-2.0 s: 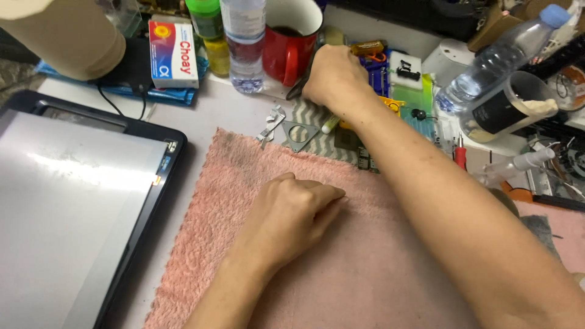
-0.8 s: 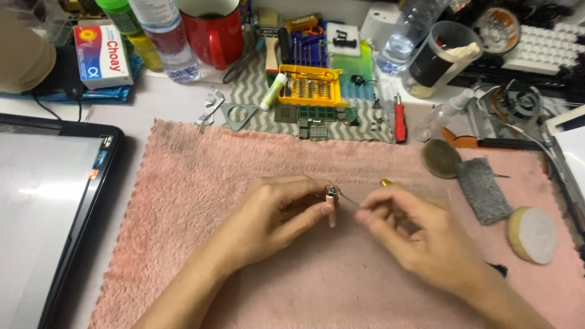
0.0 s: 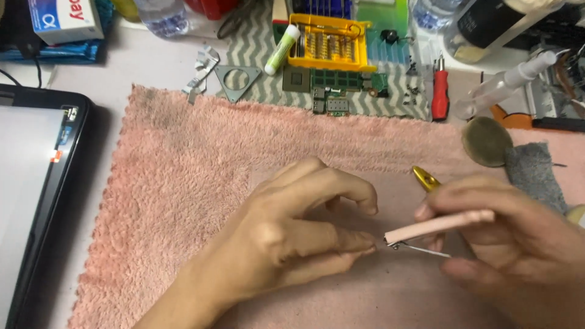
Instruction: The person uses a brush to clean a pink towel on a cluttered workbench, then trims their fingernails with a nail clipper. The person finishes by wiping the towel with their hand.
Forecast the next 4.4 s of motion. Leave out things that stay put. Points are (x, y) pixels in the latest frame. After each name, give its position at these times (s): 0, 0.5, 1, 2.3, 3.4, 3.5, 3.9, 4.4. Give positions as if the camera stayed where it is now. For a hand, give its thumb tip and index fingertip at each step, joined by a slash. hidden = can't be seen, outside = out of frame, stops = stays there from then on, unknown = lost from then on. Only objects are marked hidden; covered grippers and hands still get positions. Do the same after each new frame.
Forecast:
pink nail clipper: (434, 228) (423, 244) (408, 237) (392, 223) (388, 220) (387, 221) (388, 220) (391, 215)
left hand: (371, 255)/(370, 241) (358, 245)/(345, 232) (344, 241)/(330, 233) (349, 235)/(334, 234) (335, 226)/(324, 226) (334, 227)/(326, 227) (336, 225)/(330, 229) (338, 230)/(324, 227)
right hand: (445, 263)/(440, 198) (427, 288)/(423, 205) (417, 275)/(399, 191) (396, 242)/(383, 181) (392, 245)/(382, 173) (390, 245)/(381, 174) (383, 232)/(375, 201) (395, 209)/(382, 198)

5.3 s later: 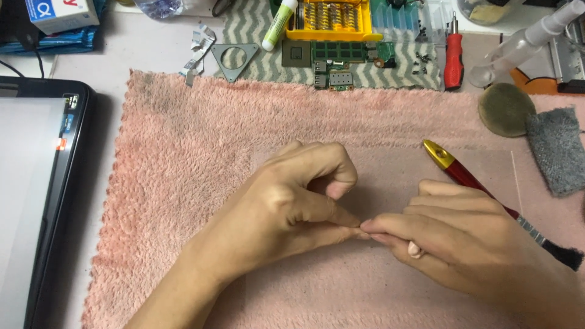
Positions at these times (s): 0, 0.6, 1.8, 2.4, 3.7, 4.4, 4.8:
pink nail clipper: (402, 243) (406, 245) outside (348, 152) hidden outside outside
red-handled brush with black bristles: (501, 207) (501, 207) (501, 207) (501, 207) (501, 207) (487, 213) (486, 207)
left hand: (367, 237)/(347, 233) (370, 238)/(360, 229) (323, 189)/(313, 170) (332, 176)/(336, 103) (280, 88)/(293, 128) (256, 45)/(261, 54) (207, 230)/(218, 224)
right hand: (374, 235)/(368, 225) (380, 225)/(385, 232) outside (348, 113)/(305, 90) (362, 200)/(343, 141) (489, 242)/(492, 197) (484, 229)/(492, 172)

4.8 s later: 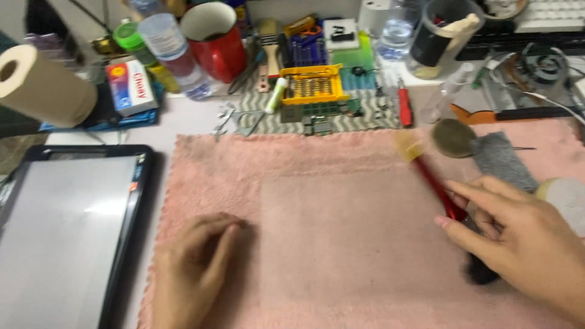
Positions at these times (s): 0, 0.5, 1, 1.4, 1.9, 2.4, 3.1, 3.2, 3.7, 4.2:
red-handled brush with black bristles: (450, 208) (351, 140) (355, 150) stops
round olive-brown sponge pad: (453, 138) (453, 138) (454, 133) (455, 128) (283, 189) (283, 236) (291, 322) (307, 288) (302, 191) (314, 275)
grey fuzzy cloth pad: (504, 163) (504, 163) (498, 174) (494, 184) (489, 178) stops
left hand: (236, 231)/(243, 228) (259, 244)/(259, 247) (251, 231)/(260, 230) (277, 320)/(272, 258) (261, 317)/(255, 269) (262, 316)/(243, 270) outside/(267, 252) outside/(271, 260) (287, 313)/(273, 255) (286, 310)/(270, 245)
right hand: (449, 224)/(448, 180) (352, 137)/(341, 139) (450, 136)/(452, 115) (446, 141)/(447, 120) (274, 207)/(259, 185) (285, 263)/(259, 230) outside (317, 308)/(281, 300) (301, 212)/(278, 186) (318, 305)/(284, 275)

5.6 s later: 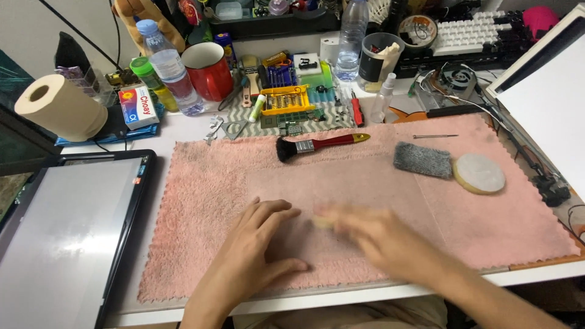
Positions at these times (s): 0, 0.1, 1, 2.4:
round olive-brown sponge pad: (329, 220) (333, 184) (351, 273) (407, 170)
left hand: (309, 267)/(299, 212) (321, 264)/(311, 217) (320, 261)/(312, 207) (345, 263)/(354, 230)
right hand: (344, 230)/(308, 218) (337, 200)/(315, 180) (359, 291)/(330, 273) (417, 159)/(399, 158)

